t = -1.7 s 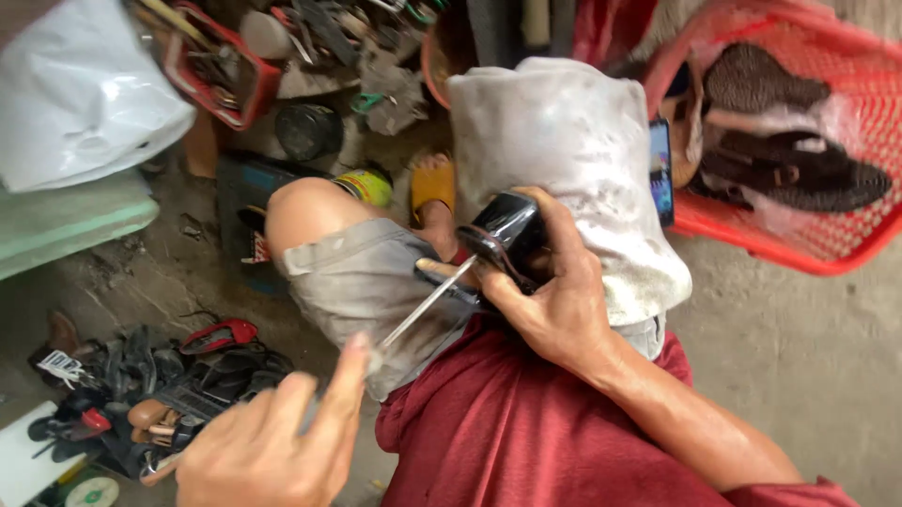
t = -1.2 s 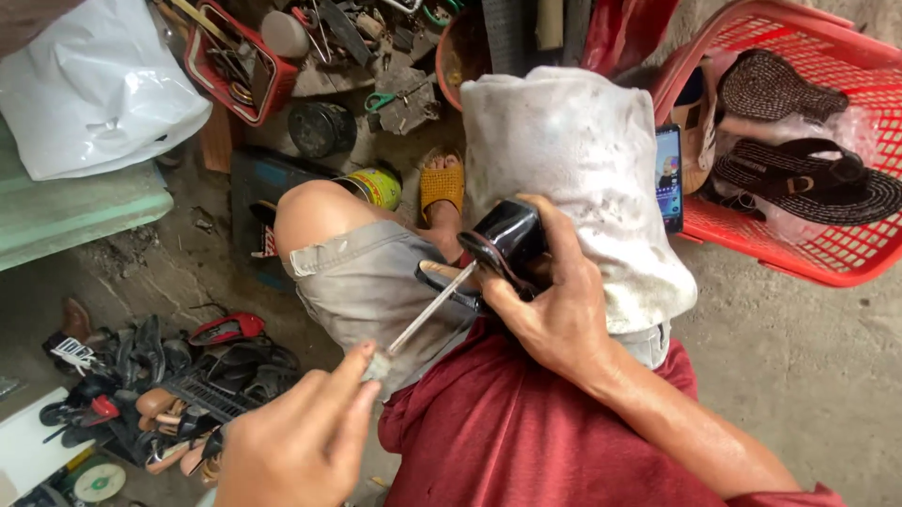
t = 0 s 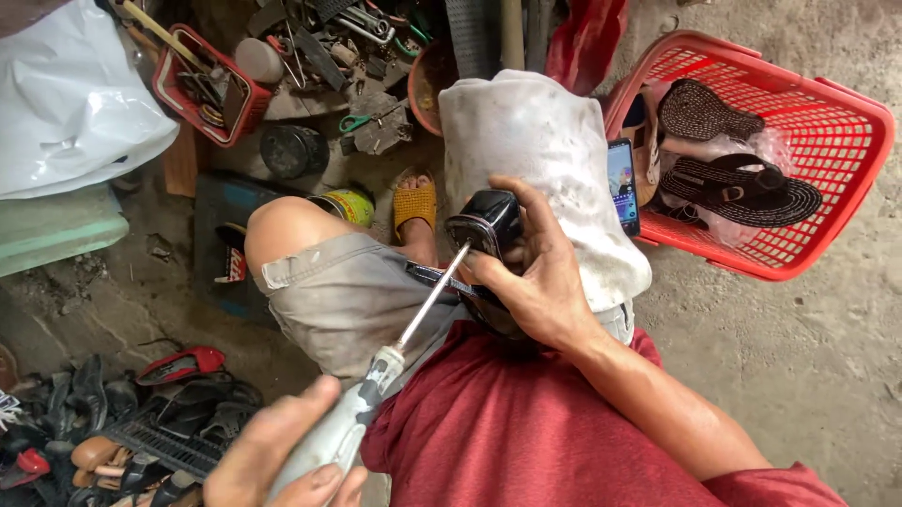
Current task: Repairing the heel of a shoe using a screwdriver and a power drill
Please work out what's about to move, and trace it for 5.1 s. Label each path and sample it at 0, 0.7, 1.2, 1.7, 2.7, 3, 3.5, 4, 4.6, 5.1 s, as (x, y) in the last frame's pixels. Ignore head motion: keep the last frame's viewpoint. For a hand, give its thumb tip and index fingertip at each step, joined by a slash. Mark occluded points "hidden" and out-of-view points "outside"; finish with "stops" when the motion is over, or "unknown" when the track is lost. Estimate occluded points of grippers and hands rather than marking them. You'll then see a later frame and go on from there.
screwdriver with pale grey handle: (378, 375) (353, 363) (352, 363) (340, 362) (326, 359) (330, 358) (328, 360) (255, 404) (239, 381) (169, 312)
black block-heeled sandal: (488, 253) (484, 252) (489, 251) (482, 251) (483, 251) (486, 251) (478, 251) (479, 249) (542, 271) (540, 264)
left hand: (329, 498)/(301, 416) (310, 429)/(274, 383) (319, 424)/(265, 413) (300, 426)/(243, 383) (276, 417)/(183, 362) (268, 410)/(229, 373) (271, 422)/(143, 391) (129, 488)/(180, 443) (155, 414)/(183, 407) (211, 274)/(203, 263)
right hand: (469, 261)/(490, 183) (470, 259)/(485, 184) (462, 263)/(483, 187) (468, 262)/(487, 184) (467, 262)/(485, 186) (471, 262)/(485, 186) (468, 265)/(480, 187) (465, 264)/(480, 187) (573, 243)/(521, 179) (533, 282)/(521, 202)

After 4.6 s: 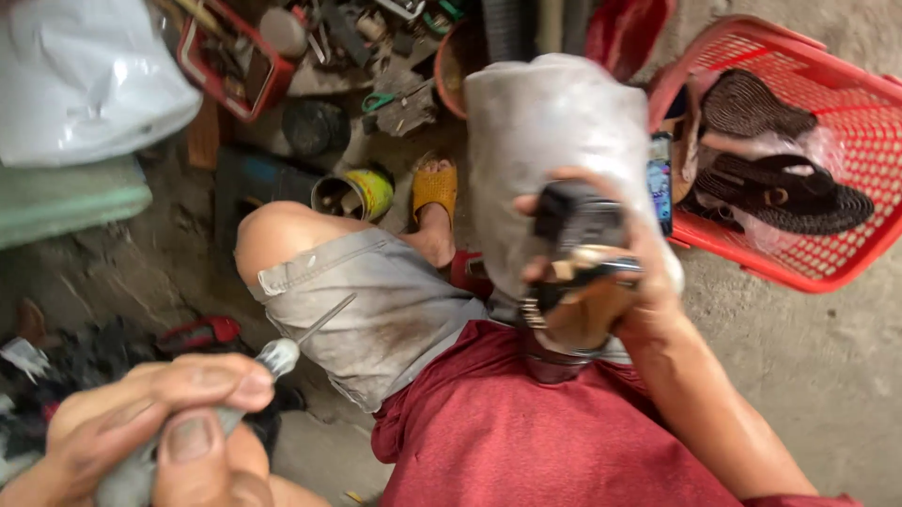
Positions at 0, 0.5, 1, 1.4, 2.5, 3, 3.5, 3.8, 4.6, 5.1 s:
screwdriver with pale grey handle: (261, 373) (194, 296) (343, 167) hidden hidden hidden hidden (343, 110) outside outside
black block-heeled sandal: (578, 279) (575, 270) (566, 267) (618, 233) (616, 201) (623, 192) (630, 183) (521, 244) (520, 305) (523, 302)
left hand: (177, 403)/(204, 397) (236, 260)/(229, 248) (361, 141)/(365, 135) (498, 184)/(499, 183) (498, 183)/(490, 192) (532, 169)/(525, 177) (509, 129)/(505, 135) (377, 88)/(377, 92) outside outside
right hand: (618, 255)/(561, 177) (568, 289)/(558, 202) (569, 267)/(574, 182) (609, 245)/(634, 157) (616, 210)/(636, 139) unknown

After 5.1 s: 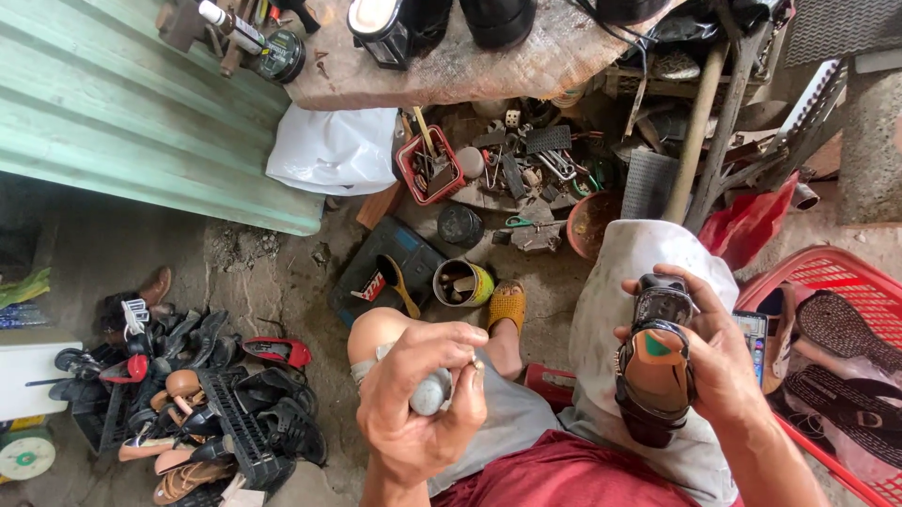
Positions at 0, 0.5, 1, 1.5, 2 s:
screwdriver with pale grey handle: (428, 392) (430, 405) (422, 361) (340, 168) (318, 139)
black block-heeled sandal: (657, 358) (658, 355) (654, 353) (657, 327) (663, 327)
left hand: (470, 364)/(463, 356) (476, 374)/(469, 363) (451, 326)/(443, 318) (361, 149)/(361, 157) (330, 121)/(330, 123)
right hand: (658, 332)/(659, 271) (659, 335)/(660, 270) (650, 331)/(656, 270) (648, 307)/(660, 260) (660, 329)/(680, 254)

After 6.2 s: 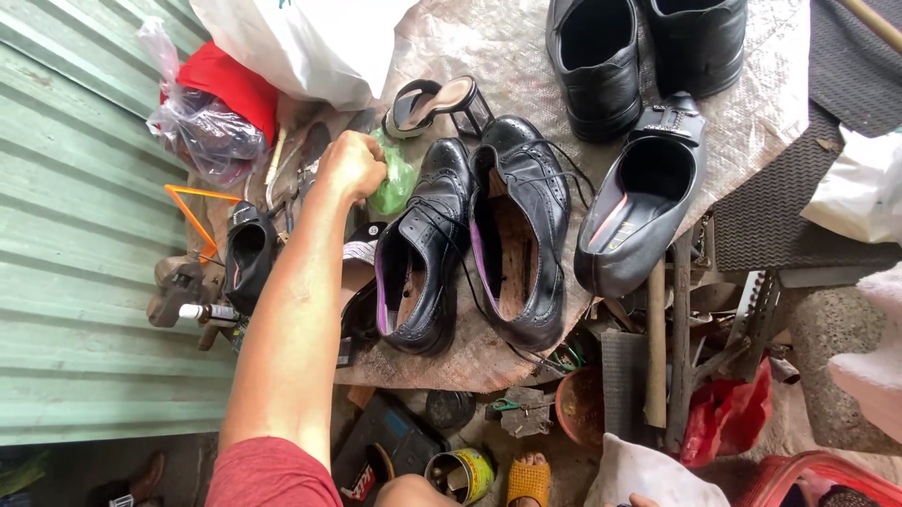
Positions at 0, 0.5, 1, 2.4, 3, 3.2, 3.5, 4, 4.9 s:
screwdriver with pale grey handle: hidden hidden (266, 215) outside outside outside outside outside outside
left hand: (377, 169)/(390, 165) (344, 171)/(348, 158) (301, 221)/(311, 214) outside outside outside outside outside outside

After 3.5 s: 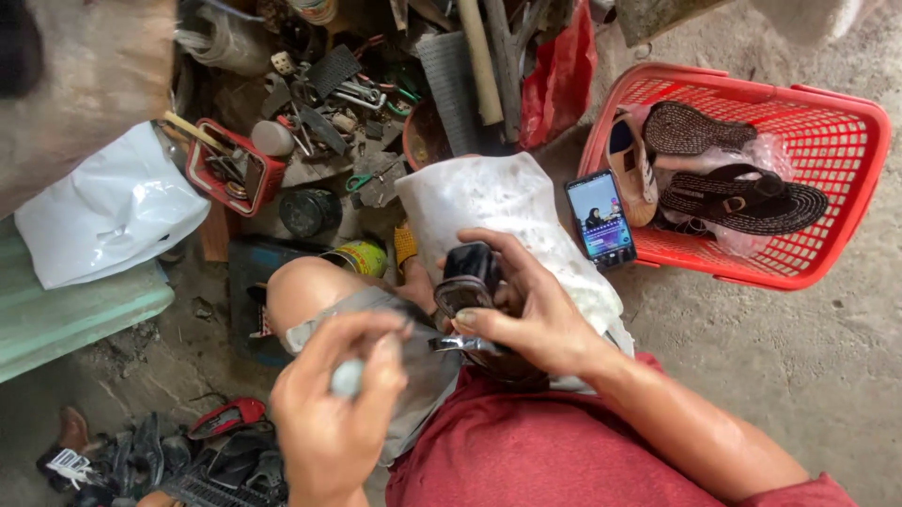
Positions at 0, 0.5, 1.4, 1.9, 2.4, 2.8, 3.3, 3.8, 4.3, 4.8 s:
screwdriver with pale grey handle: (347, 377) (337, 424) (396, 472) hidden hidden hidden (469, 421) (374, 446) (292, 466) (331, 423)
black block-heeled sandal: (476, 307) (486, 326) (464, 362) (483, 375) (486, 361) (486, 358) (501, 339) (503, 329) (499, 334) (493, 331)
left hand: (382, 346)/(395, 331) (342, 387)/(337, 385) (468, 467)/(378, 373) (494, 399)/(446, 326) (495, 392)/(447, 313) (489, 388)/(441, 307) (518, 396)/(451, 318) (513, 399)/(518, 371) (318, 419)/(317, 416) (341, 385)/(338, 381)
right hand: (461, 318)/(458, 239) (466, 312)/(471, 239) (448, 376)/(470, 292) (520, 382)/(500, 296) (523, 355)/(483, 291) (520, 350)/(481, 290) (523, 337)/(513, 246) (518, 327)/(490, 244) (491, 335)/(490, 246) (480, 330)/(485, 250)

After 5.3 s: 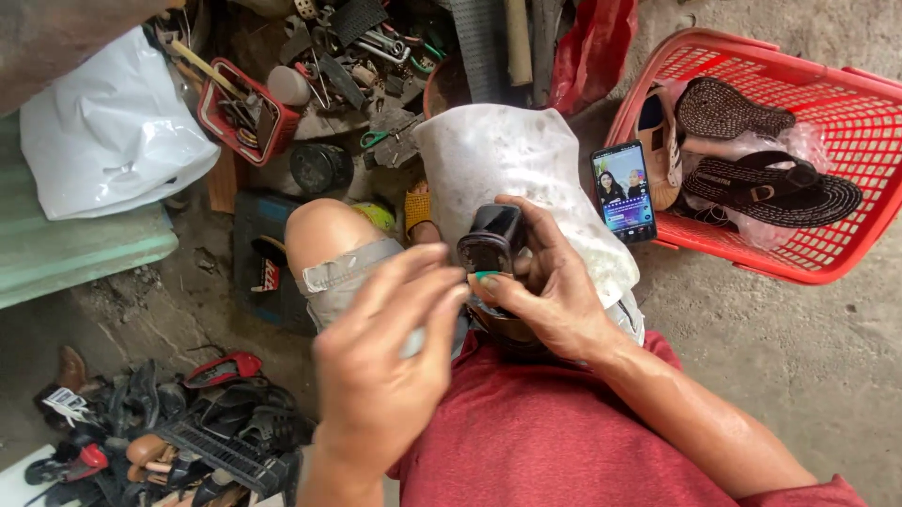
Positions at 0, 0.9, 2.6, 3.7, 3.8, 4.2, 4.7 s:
screwdriver with pale grey handle: (411, 342) (442, 297) (322, 430) (372, 390) (375, 397) (350, 388) (345, 389)
black block-heeled sandal: (493, 265) (496, 253) (489, 279) (492, 273) (492, 273) (489, 275) (474, 279)
left hand: (453, 291)/(456, 276) (480, 264)/(479, 261) outside/(246, 453) (322, 432)/(328, 404) (301, 484)/(330, 424) (287, 459)/(246, 448) (315, 449)/(282, 422)
right hand: (481, 282)/(498, 201) (481, 278)/(495, 204) (476, 274)/(493, 203) (484, 274)/(498, 204) (483, 274)/(497, 205) (482, 276)/(495, 204) (463, 288)/(476, 219)

